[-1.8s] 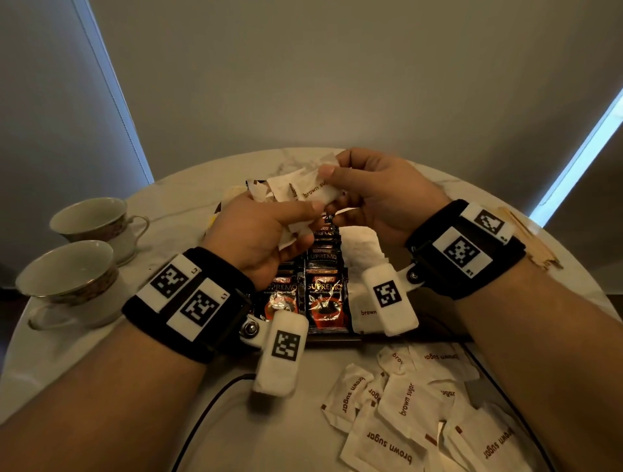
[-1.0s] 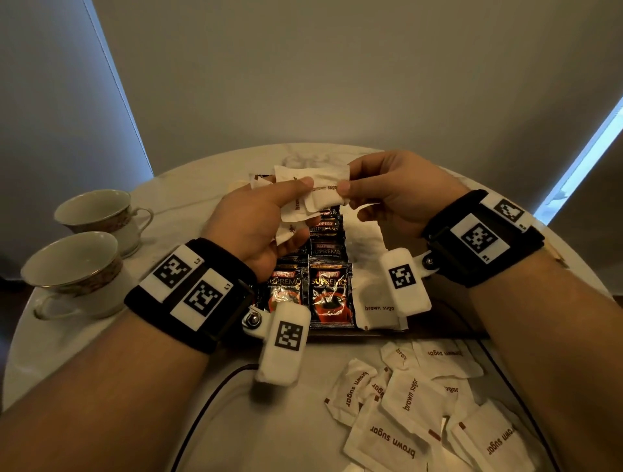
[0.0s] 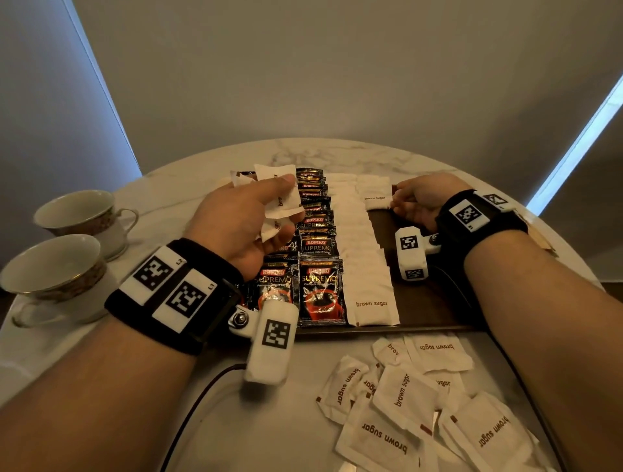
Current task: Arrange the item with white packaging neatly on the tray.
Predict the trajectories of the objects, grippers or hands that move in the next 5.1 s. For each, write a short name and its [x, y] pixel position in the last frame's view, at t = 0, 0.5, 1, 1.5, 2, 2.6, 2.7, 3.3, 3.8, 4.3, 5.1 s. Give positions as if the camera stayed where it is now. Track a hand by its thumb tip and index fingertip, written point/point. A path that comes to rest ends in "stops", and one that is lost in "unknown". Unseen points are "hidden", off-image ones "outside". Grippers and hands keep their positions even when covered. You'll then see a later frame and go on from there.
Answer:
handful of white sugar packets: [275, 196] [288, 197] [268, 184] [271, 192] [276, 207] [275, 208] [276, 208] [296, 206] [279, 206] [272, 191] [265, 191]
white brown-sugar packet: hidden [301, 194] [314, 178] [321, 192] [382, 182] [379, 201] [379, 201] hidden hidden hidden hidden
white brown-sugar packet: hidden hidden hidden hidden hidden hidden hidden hidden [309, 193] [320, 185] [314, 185]
left hand: [293, 175]/[286, 181] [310, 192]/[296, 189] [307, 189]/[286, 172] [312, 198]/[295, 182] [301, 182]/[296, 184] [301, 184]/[297, 184] [299, 184]/[297, 185] [312, 207]/[320, 202] [304, 167]/[309, 182] [317, 193]/[299, 182] [299, 172]/[287, 178]
right hand: [399, 196]/[395, 189] [362, 163]/[358, 169] [321, 194]/[317, 186] [326, 173]/[324, 175] [396, 185]/[395, 174] [399, 202]/[392, 197] [398, 200]/[392, 196] [349, 170]/[344, 175] [311, 194]/[309, 188] [314, 161]/[311, 176] [328, 178]/[324, 177]

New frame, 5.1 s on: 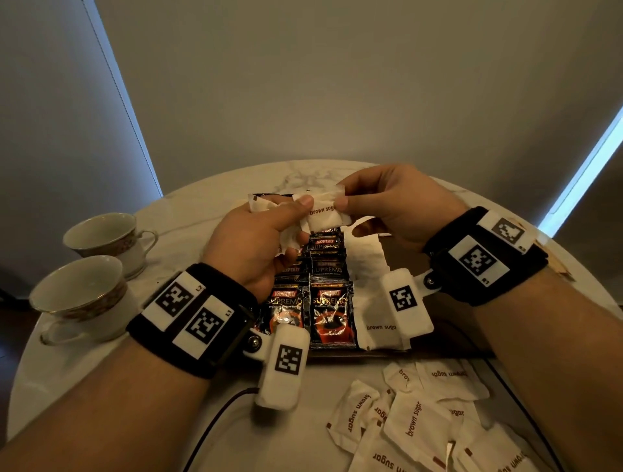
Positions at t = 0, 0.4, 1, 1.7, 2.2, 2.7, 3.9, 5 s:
handful of white sugar packets: [277, 216] [285, 226] [286, 226] [313, 243] [311, 254] [289, 226] [278, 214] [282, 229]
white brown-sugar packet: [325, 210] [405, 215] [392, 227] hidden hidden hidden hidden hidden
white brown-sugar packet: hidden hidden hidden hidden [315, 202] [320, 209] [323, 211] [396, 233]
left hand: [310, 198]/[299, 204] [312, 206]/[304, 207] [308, 207]/[304, 208] [306, 259]/[334, 235] [318, 246]/[330, 231] [311, 196]/[310, 204] [304, 202]/[302, 202] [301, 197]/[301, 202]
right hand: [338, 203]/[334, 201] [422, 218]/[417, 212] [410, 224]/[405, 224] [334, 195]/[333, 200] [326, 188]/[322, 190] [315, 206]/[313, 210] [329, 192]/[325, 189] [413, 234]/[408, 231]

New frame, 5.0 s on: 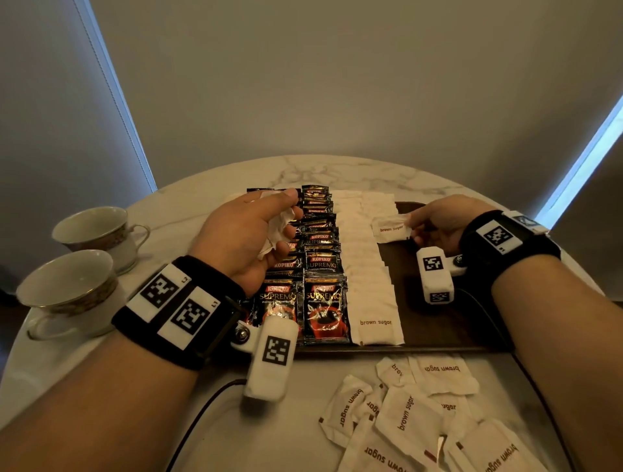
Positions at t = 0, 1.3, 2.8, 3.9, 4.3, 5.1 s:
handful of white sugar packets: [276, 224] [278, 228] [295, 226] [286, 212] [284, 217] [292, 227]
white brown-sugar packet: hidden hidden [314, 210] [346, 199] [398, 229] [395, 235]
left hand: [295, 191]/[296, 196] [296, 195]/[293, 197] [305, 224]/[317, 195] [320, 214]/[316, 213] [311, 208]/[307, 207] [299, 227]/[314, 212]
right hand: [409, 230]/[403, 227] [400, 173]/[394, 188] [315, 212]/[324, 211] [356, 201]/[356, 194] [413, 234]/[409, 227] [398, 212]/[396, 216]

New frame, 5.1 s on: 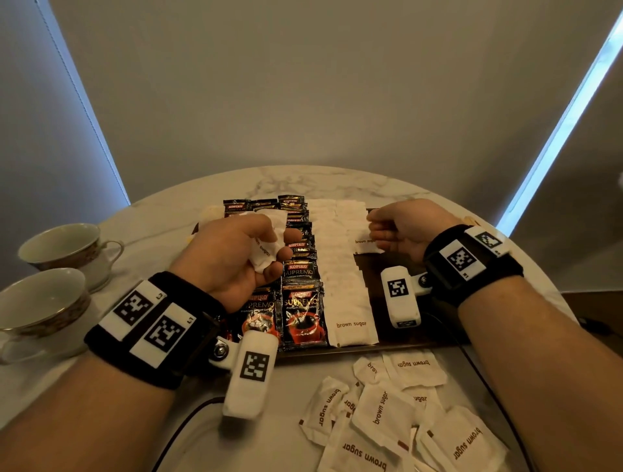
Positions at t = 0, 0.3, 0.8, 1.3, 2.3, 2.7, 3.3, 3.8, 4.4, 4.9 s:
handful of white sugar packets: [268, 236] [278, 239] [267, 252] [262, 255] [257, 252] [259, 253] [272, 245] [281, 228] [311, 221] [318, 223]
white brown-sugar packet: hidden hidden [313, 209] [302, 223] [370, 245] stops
left hand: [275, 237]/[289, 222] [276, 256]/[306, 230] [292, 230]/[304, 221] [286, 206]/[289, 215] [276, 221]/[279, 216] [274, 232]/[279, 219] [277, 228]/[278, 216] [294, 213]/[290, 211] [296, 233]/[300, 216] [307, 242]/[305, 210]
right hand: [370, 218]/[368, 223] [345, 206]/[339, 212] [322, 204]/[324, 202] [303, 237]/[304, 226] [386, 244]/[383, 241] [379, 222]/[378, 221] [363, 204]/[366, 212] [311, 214]/[307, 212] [317, 199]/[317, 205] [335, 221]/[333, 220]

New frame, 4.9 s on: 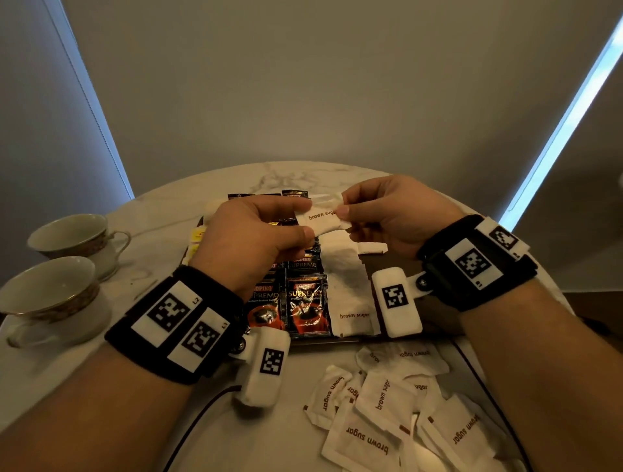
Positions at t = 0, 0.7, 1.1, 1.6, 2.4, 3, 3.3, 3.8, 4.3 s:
handful of white sugar packets: [323, 216] [375, 244] [376, 246] [377, 246] [377, 246] [377, 246] [377, 246] [377, 246] hidden
pile of white sugar packets: [397, 406] [397, 406] [397, 406] [397, 406] [397, 406] [396, 394] [388, 382] [344, 368] [317, 280]
left hand: [312, 234]/[311, 203] [298, 224]/[298, 204] [297, 226]/[296, 206] [294, 225]/[295, 207] [315, 218]/[315, 210] [425, 430]/[361, 372] [401, 433]/[364, 365] [341, 394]/[342, 366] [282, 309]/[303, 300]
right hand: [339, 215]/[338, 213] [391, 248]/[389, 247] [376, 226]/[374, 227] [384, 200]/[383, 210] [364, 197]/[370, 197] outside/[379, 374] outside/[379, 368] [393, 442]/[370, 392] [345, 332]/[338, 303]

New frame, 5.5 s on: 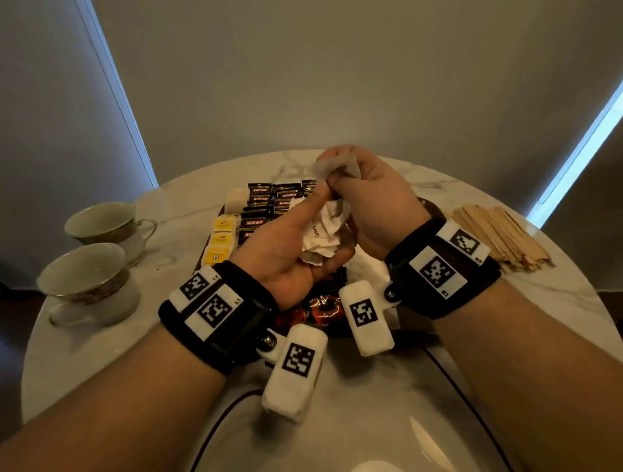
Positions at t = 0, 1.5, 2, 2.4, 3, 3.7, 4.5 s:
pile of white sugar packets: [323, 222] [287, 208] [294, 216] [294, 215] [291, 214] [295, 213] [296, 214]
white brown-sugar packet: [337, 167] [359, 202] [344, 221] [350, 226] [343, 216] [400, 243] [397, 249]
left hand: [329, 188]/[346, 203] [319, 210]/[298, 190] [336, 232]/[318, 204] [339, 237]/[323, 207] [332, 228]/[316, 202] [324, 224]/[304, 201] [326, 226]/[308, 203]
right hand: [333, 182]/[320, 166] [343, 198]/[342, 194] [333, 211]/[327, 205] [342, 197]/[339, 204] [352, 217]/[350, 209] [415, 241]/[410, 236] [409, 198]/[411, 205]

